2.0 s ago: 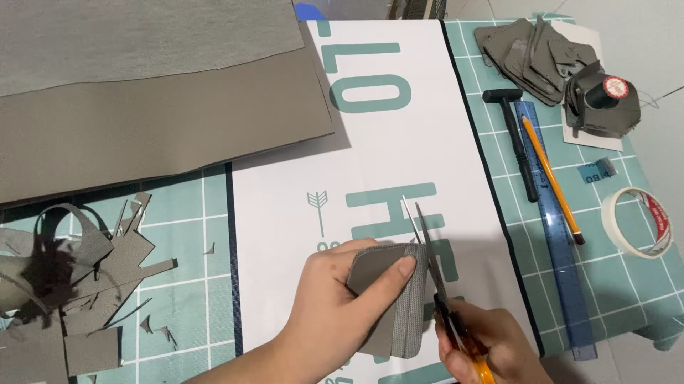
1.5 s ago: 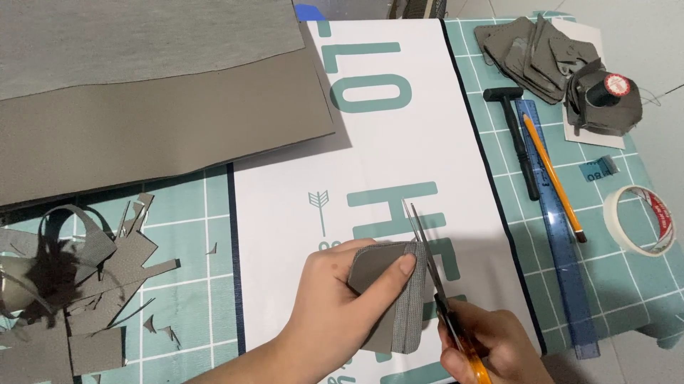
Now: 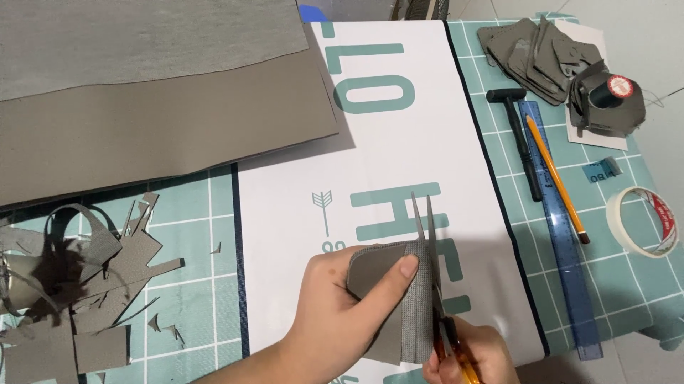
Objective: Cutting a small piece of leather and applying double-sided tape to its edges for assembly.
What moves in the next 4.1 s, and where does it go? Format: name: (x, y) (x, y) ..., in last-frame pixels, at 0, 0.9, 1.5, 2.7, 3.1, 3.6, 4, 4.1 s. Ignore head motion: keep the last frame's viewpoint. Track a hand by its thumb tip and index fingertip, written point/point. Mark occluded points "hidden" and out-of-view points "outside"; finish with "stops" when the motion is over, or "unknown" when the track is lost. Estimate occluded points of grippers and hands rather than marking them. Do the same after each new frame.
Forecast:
orange-handled scissors: (439, 304) (450, 304) (459, 322) (498, 232) stops
small layered gray leather piece: (391, 302) (383, 306) (379, 312) (375, 259) (400, 233) (356, 225) (356, 228) (358, 232)
left hand: (410, 262)/(376, 301) (412, 268)/(380, 298) (414, 287)/(380, 308) (372, 220)/(402, 218) (368, 212)/(381, 226) (328, 225)/(312, 216) (313, 207)/(319, 202) (334, 252)/(344, 241)
right hand: (438, 331)/(439, 341) (454, 368)/(460, 369) outside (405, 301)/(401, 284) (430, 259)/(430, 239) (385, 225)/(394, 213) (391, 308)/(411, 244) (376, 345)/(405, 265)

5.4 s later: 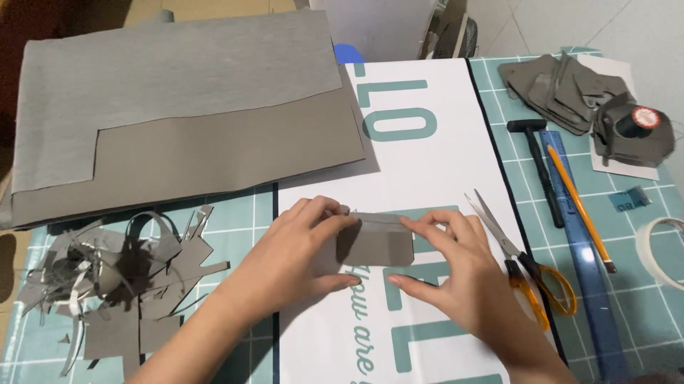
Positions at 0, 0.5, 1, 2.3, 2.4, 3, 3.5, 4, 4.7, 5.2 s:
small layered gray leather piece: (375, 240) (371, 238) (371, 239) (374, 242) (374, 244) (384, 255) (389, 245) (372, 244) stops
roll of white double-sided tape: (668, 254) (668, 254) (668, 254) (668, 254) (668, 254) (668, 254) (668, 254) outside (442, 301) (430, 291)
left hand: (353, 287)/(357, 220) (345, 265)/(352, 226) (347, 267)/(349, 225) (382, 269)/(375, 267) (379, 274)/(359, 269) (368, 266)/(374, 270) (369, 285)/(396, 241) (418, 310)/(429, 242) (423, 360)/(438, 336) (418, 366)/(430, 329)
right hand: (393, 280)/(401, 220) (404, 277)/(401, 231) (405, 273)/(402, 229) (406, 254)/(405, 251) (409, 265)/(410, 262) (422, 258)/(418, 236) (435, 246)/(447, 240) (671, 267)/outside (516, 288)/(504, 255) (484, 324)/(502, 246)

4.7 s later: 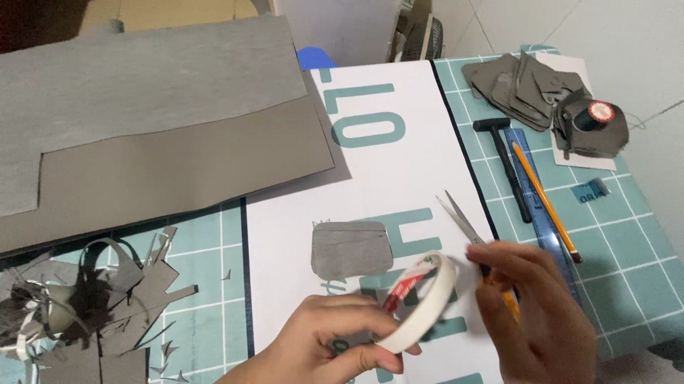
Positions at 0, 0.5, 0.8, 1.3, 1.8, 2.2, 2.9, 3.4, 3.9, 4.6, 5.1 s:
roll of white double-sided tape: (417, 304) (405, 293) (409, 302) (374, 289) (419, 297) (387, 287) (413, 288) (368, 272) (371, 280) (394, 283) (380, 284)
left hand: (400, 366)/(414, 340) (392, 375)/(406, 333) (388, 324)/(407, 310) (390, 334)/(403, 315) (390, 339)/(409, 333) (404, 353)/(406, 317) (382, 322)/(392, 322) (364, 315)/(384, 296) (346, 299)/(375, 300) (392, 350)/(404, 335) (391, 344)/(389, 338)
right hand: (487, 284)/(475, 252) (459, 322)/(473, 243) (468, 325)/(455, 307) (407, 363)/(410, 336) (447, 315)/(432, 313) (397, 342)/(393, 289) (453, 269)/(471, 314) (369, 327)/(355, 307) (393, 315)/(380, 323) (415, 324)/(404, 307) (419, 311)/(402, 299)

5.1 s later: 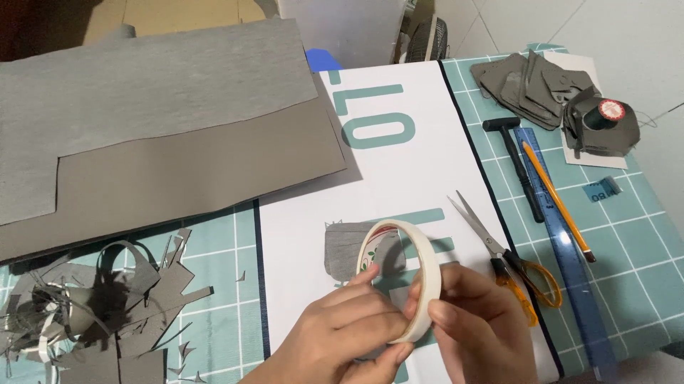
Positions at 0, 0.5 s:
roll of white double-sided tape: (398, 282) (378, 287)
left hand: (411, 340)/(408, 334) (394, 329)/(390, 336)

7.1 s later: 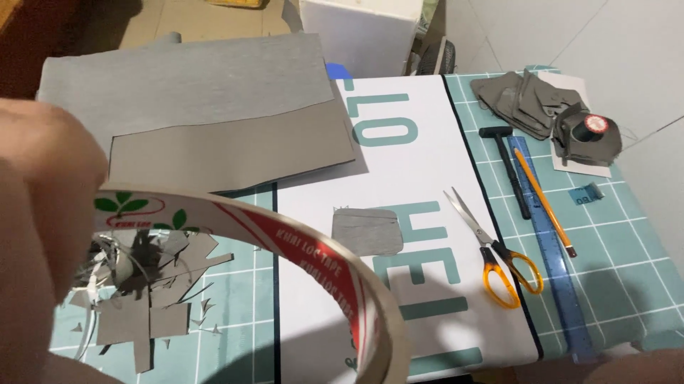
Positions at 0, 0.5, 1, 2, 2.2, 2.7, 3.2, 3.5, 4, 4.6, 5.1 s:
roll of white double-sided tape: hidden hidden (342, 226) (391, 236) (388, 235) (406, 257) (412, 308) (394, 318) (397, 281) (302, 244) (298, 239)

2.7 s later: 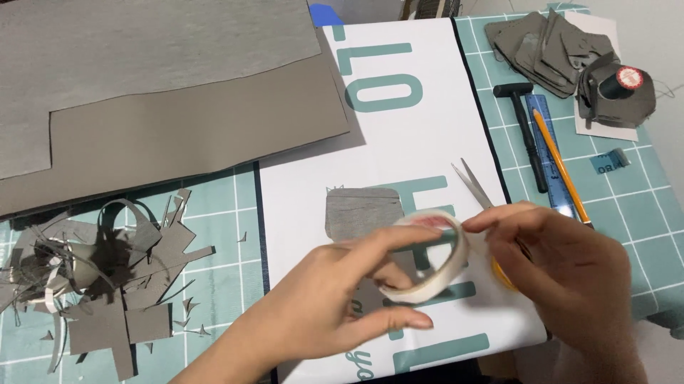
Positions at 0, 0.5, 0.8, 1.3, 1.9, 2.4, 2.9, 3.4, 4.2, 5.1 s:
roll of white double-sided tape: (420, 257) (428, 322) (406, 333) (406, 282) (291, 238) (287, 229) (363, 231) (402, 257) (435, 256) (390, 216)
left hand: (424, 328)/(433, 235) (426, 329)/(450, 293) (413, 347)/(399, 333) (426, 314)/(404, 319) (329, 241)/(310, 246) (319, 239)/(303, 245) (356, 260)/(389, 207) (410, 271)/(436, 228) (438, 302)/(440, 301) (412, 269)/(399, 270)
right hand: (496, 242)/(492, 248) (464, 355)/(485, 350) (460, 350)/(486, 348) (492, 281)/(477, 275) (410, 231)/(405, 246) (409, 237)/(403, 249) (460, 231)/(450, 236) (492, 250)/(478, 255) (494, 281)/(489, 273) (478, 316)/(495, 294)

